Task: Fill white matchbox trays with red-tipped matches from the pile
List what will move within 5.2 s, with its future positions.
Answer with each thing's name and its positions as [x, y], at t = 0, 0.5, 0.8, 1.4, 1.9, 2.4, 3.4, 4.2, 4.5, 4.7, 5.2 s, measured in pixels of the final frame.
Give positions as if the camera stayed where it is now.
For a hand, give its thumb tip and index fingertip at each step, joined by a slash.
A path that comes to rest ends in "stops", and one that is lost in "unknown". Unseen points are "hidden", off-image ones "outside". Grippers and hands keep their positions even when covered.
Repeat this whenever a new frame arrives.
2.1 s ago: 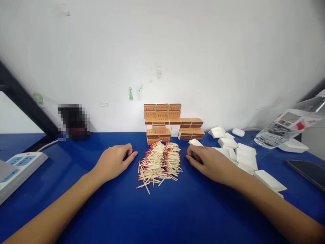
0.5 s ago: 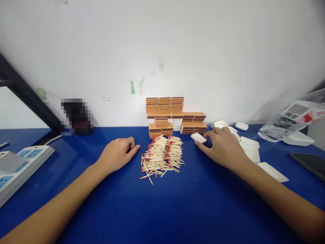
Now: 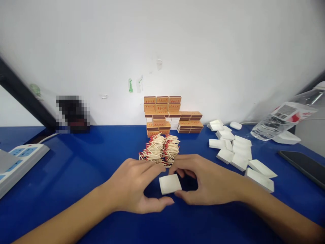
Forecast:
white matchbox tray: [170, 184] [168, 181] [168, 181] [170, 175] [170, 175] [170, 177] [170, 177] [170, 178] [171, 178] [173, 181] [174, 184]
small bunch of red-tipped matches: hidden hidden [170, 146] [171, 165] [168, 176] [169, 180] [168, 179] [168, 179] [169, 180] [170, 182] [170, 182]
left hand: [170, 197]/[166, 174] [163, 190]/[158, 176] [164, 187]/[159, 177] [165, 182]/[161, 171] [165, 182]/[163, 172] [165, 184]/[162, 174] [167, 185]/[159, 177] [166, 186]/[159, 179] [167, 187]/[160, 178] [168, 190]/[162, 178] [169, 193]/[164, 179]
right hand: [182, 193]/[177, 184] [175, 149]/[174, 147] [175, 148]/[174, 150] [175, 168]/[176, 170] [175, 177]/[177, 182] [178, 183]/[179, 184] [178, 177]/[181, 182] [178, 175]/[177, 179] [177, 171]/[176, 176] [174, 160]/[174, 156] [171, 159]/[174, 157]

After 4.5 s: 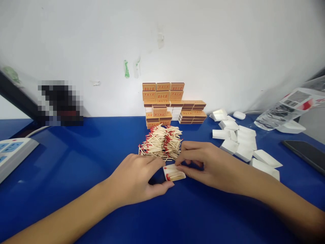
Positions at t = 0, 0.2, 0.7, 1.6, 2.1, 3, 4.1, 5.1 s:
white matchbox tray: [174, 172] [176, 175] [178, 178] [175, 171] [173, 169] [173, 172] stops
small bunch of red-tipped matches: hidden hidden [175, 146] [176, 147] [172, 162] [170, 174] [173, 173] [174, 174]
left hand: [170, 181]/[162, 172] [171, 185]/[164, 171] [172, 187]/[166, 172] [169, 180]/[164, 168] [168, 176]/[163, 165] [169, 180]/[161, 172] [169, 181]/[165, 168] [170, 182]/[164, 169]
right hand: [181, 164]/[179, 169] [177, 152]/[177, 148] [173, 151]/[177, 150] [179, 148]/[183, 150] [178, 160]/[186, 166] [171, 174]/[173, 178] [178, 173]/[184, 177] [177, 153]/[181, 154]

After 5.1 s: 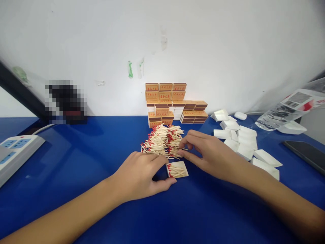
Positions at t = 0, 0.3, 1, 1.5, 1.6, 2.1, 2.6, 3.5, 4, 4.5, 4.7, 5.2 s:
small bunch of red-tipped matches: hidden [175, 150] [178, 146] [175, 164] [175, 165] stops
right hand: [179, 151]/[183, 153] [177, 154]/[182, 155] [182, 149]/[183, 152] [180, 165]/[179, 169] [179, 166]/[179, 170] [178, 167]/[182, 172] [177, 168]/[183, 173] [179, 170]/[186, 174] [179, 170]/[184, 173] [181, 168]/[187, 173] [181, 168]/[185, 173] [186, 163]/[190, 169]

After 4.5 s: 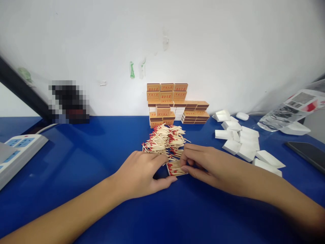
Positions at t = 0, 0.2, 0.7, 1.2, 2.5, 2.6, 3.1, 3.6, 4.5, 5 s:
right hand: [182, 168]/[188, 173] [182, 168]/[186, 173] [187, 163]/[191, 169] [182, 167]/[185, 172] [181, 173]/[191, 179] [181, 172]/[190, 179] [183, 168]/[185, 173] [181, 164]/[185, 171] [180, 167]/[184, 172] [180, 166]/[180, 171]

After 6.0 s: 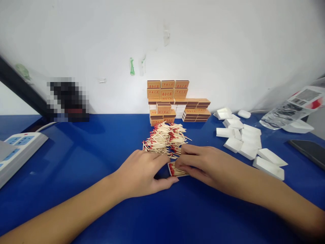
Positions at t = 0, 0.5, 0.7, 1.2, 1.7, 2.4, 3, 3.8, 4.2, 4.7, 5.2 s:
small bunch of red-tipped matches: hidden hidden hidden hidden hidden hidden [179, 150] [184, 148] [176, 164] [177, 165] [177, 167]
right hand: [183, 166]/[179, 171] [178, 169]/[177, 175] [180, 167]/[177, 174] [183, 166]/[182, 171] [183, 168]/[183, 172] [182, 169]/[185, 171] [183, 151]/[190, 154] [192, 147]/[197, 151] [182, 165]/[183, 170] [185, 166]/[185, 171] [180, 171]/[179, 175]

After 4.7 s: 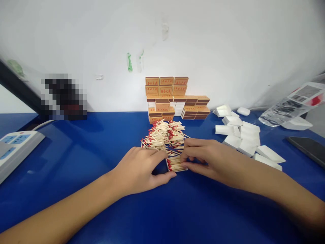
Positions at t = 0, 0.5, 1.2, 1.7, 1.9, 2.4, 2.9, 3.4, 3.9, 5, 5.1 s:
small bunch of red-tipped matches: hidden hidden hidden hidden [178, 148] [183, 151] [175, 166] stops
right hand: [183, 164]/[183, 169] [178, 169]/[177, 173] [180, 165]/[182, 170] [183, 153]/[186, 159] [185, 147]/[188, 148] [186, 150]/[193, 155] [182, 164]/[186, 169] [183, 163]/[184, 167] [180, 164]/[178, 167] [181, 167]/[182, 169] [181, 167]/[183, 171]

